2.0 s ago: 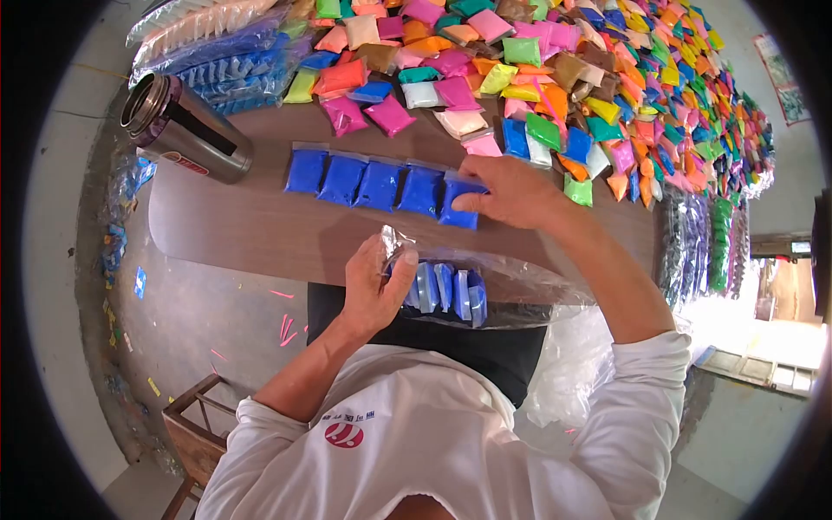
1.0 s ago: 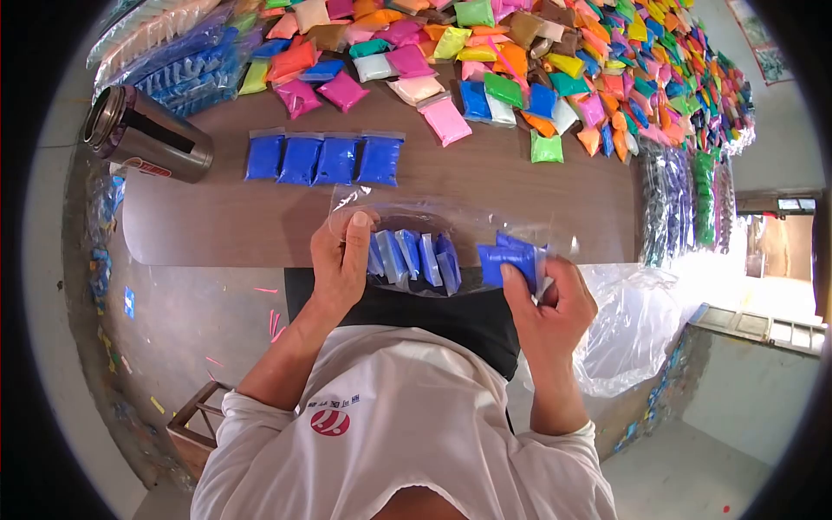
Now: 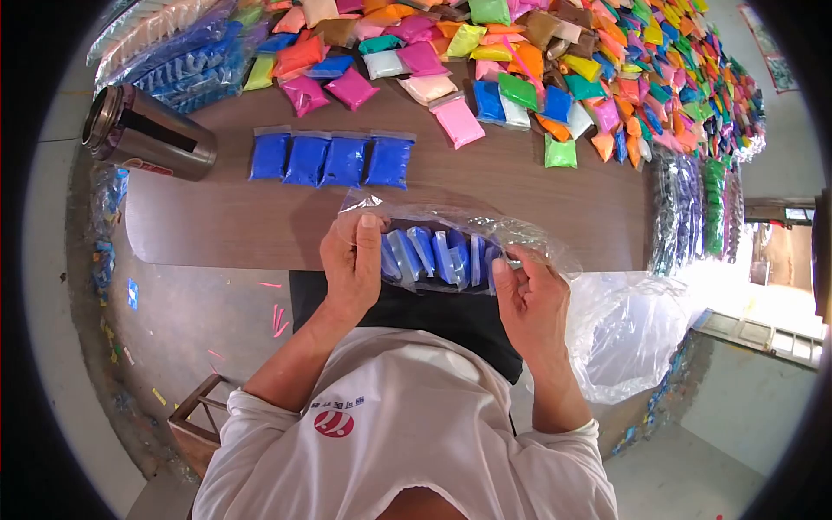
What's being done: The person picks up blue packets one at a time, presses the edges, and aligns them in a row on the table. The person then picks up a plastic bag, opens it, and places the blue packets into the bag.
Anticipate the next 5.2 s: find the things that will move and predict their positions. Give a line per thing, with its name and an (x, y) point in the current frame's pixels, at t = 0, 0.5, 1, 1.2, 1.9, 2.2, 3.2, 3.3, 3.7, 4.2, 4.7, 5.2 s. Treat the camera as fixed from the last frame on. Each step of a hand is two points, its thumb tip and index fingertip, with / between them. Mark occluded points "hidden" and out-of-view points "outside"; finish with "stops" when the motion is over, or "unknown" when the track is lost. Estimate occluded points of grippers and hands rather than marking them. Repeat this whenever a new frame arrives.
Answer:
blue packet: (389, 160) (389, 160) (382, 163) (376, 164) (444, 130) (515, 371) (517, 251) (518, 253) hidden hidden hidden hidden
blue packet: (345, 160) (345, 160) (345, 160) (345, 160) (439, 153) (511, 388) hidden hidden hidden hidden hidden hidden
blue packet: (307, 159) (307, 159) (307, 159) (307, 159) (307, 159) (307, 159) (307, 159) (307, 159) (307, 159) (304, 166) (557, 197) (558, 259)
left hand: (369, 218)/(381, 225) (371, 221)/(379, 229) (373, 226)/(370, 242) (373, 228)/(370, 240) (373, 228)/(374, 238) (371, 224)/(382, 227) (372, 224)/(381, 232) (372, 224)/(381, 232) (371, 226)/(379, 231) (374, 227)/(372, 242) (373, 230)/(376, 241) (374, 225)/(382, 231)
right hand: (499, 265)/(508, 253) (538, 291)/(535, 284) (383, 167)/(393, 132) (383, 176)/(392, 151) (453, 165)/(458, 126) (527, 397)/(517, 350) (518, 262)/(534, 244) (526, 261)/(539, 248) (564, 138)/(552, 138) (294, 159)/(314, 120) (576, 213)/(596, 191) (564, 275)/(578, 278)

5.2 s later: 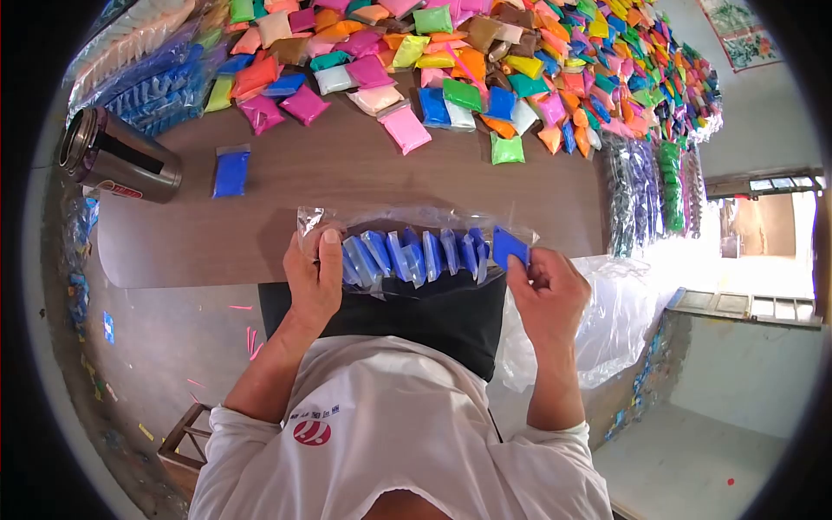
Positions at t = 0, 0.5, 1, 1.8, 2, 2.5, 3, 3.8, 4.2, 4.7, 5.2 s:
clear plastic bag of blue packets: (413, 252) (413, 251) (416, 251) (375, 260) (407, 255) (417, 252) (414, 252) (417, 232) (414, 202) (421, 197) (414, 196)
blue packet: (511, 248) (487, 251) hidden hidden hidden hidden hidden hidden hidden hidden hidden
blue packet: (231, 172) (231, 172) (231, 172) (232, 182) (257, 148) (526, 263) (499, 251) hidden hidden hidden hidden
left hand: (331, 232)/(339, 237) (329, 230)/(339, 241) (331, 235)/(334, 238) (331, 235)/(332, 244) (330, 234)/(334, 244) (332, 230)/(341, 233) (329, 233)/(335, 245) (328, 195)/(334, 222) (310, 141)/(321, 171) (309, 160)/(314, 172) (307, 161)/(313, 174)
right hand: (517, 262)/(530, 263) (496, 258)/(502, 260) (550, 151)/(544, 148) (231, 187)/(235, 160) (282, 136)/(292, 107) (529, 280)/(543, 271) (504, 245)/(511, 248) (489, 255)/(506, 213) (482, 216)/(486, 199) (495, 236)/(516, 176) (470, 226)/(488, 179)

